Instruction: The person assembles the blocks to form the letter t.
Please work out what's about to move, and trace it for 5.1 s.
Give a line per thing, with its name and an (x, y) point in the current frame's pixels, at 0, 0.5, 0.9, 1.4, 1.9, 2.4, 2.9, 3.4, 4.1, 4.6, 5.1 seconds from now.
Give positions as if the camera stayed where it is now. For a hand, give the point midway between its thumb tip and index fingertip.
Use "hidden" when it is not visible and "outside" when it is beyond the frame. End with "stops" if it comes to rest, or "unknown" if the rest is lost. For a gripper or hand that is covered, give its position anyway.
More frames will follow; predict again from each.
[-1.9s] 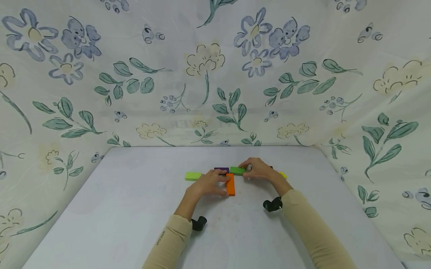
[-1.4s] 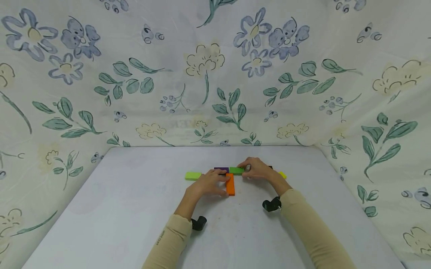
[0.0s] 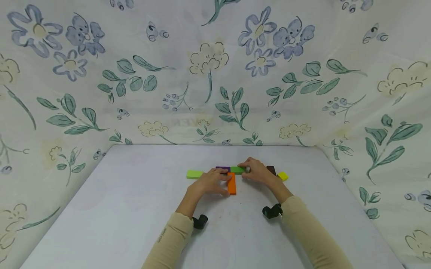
right hand: (234, 171) (231, 171) (227, 177) (226, 179) (224, 184) stops

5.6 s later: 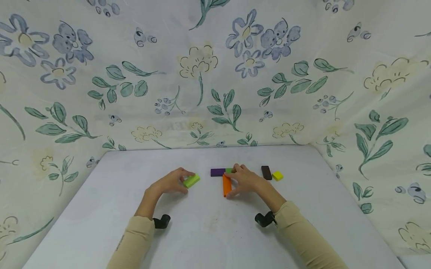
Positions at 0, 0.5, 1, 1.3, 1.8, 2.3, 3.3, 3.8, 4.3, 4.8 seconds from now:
lime green rectangular block: (191, 181) (192, 181) (193, 180) (192, 181) (192, 178) (192, 176) (196, 175) (200, 174) (207, 171) (216, 164)
left hand: (184, 184) (186, 183) (187, 183) (187, 183) (187, 180) (187, 177) (191, 176) (195, 174) (203, 172) (211, 165)

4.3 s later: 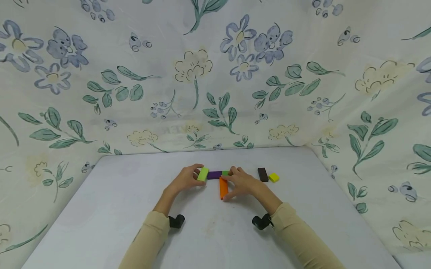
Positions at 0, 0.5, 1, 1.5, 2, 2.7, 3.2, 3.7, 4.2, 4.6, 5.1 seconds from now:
lime green rectangular block: (203, 174) (212, 167) (215, 161) (216, 161) (220, 162) stops
left hand: (199, 175) (207, 167) (210, 161) (211, 161) (214, 162) stops

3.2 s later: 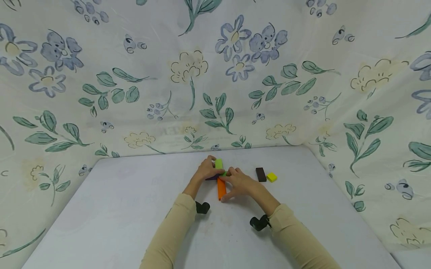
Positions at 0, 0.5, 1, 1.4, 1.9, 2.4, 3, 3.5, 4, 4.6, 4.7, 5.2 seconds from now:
left hand: (213, 165) (212, 165) (213, 166) (212, 166) (211, 165) (213, 174) stops
right hand: (214, 189) (214, 190) (214, 190) (213, 189) (213, 190) (213, 189) (213, 189) (213, 189) (213, 189) (213, 188) (214, 189) (226, 179)

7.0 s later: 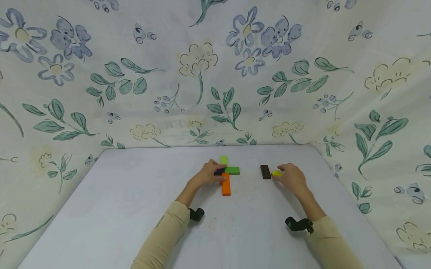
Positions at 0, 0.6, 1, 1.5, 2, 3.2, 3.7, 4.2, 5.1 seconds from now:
small yellow square block: (277, 174) (277, 174) (276, 174) (276, 173) (276, 172) (258, 178) (251, 182) (244, 187) (233, 199)
right hand: (269, 173) (272, 176) (272, 175) (272, 175) (271, 173) (253, 180) (245, 185) (238, 190) (227, 201)

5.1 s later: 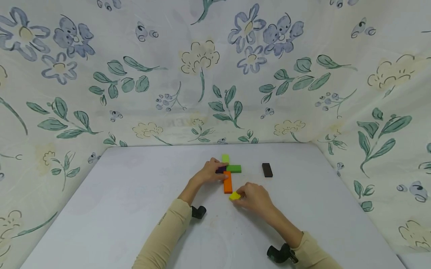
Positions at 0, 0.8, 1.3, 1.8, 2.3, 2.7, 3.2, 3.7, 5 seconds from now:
right hand: (229, 199) (227, 199) (227, 199) (228, 199) (236, 188) (245, 179) (253, 173) (256, 172) (261, 167)

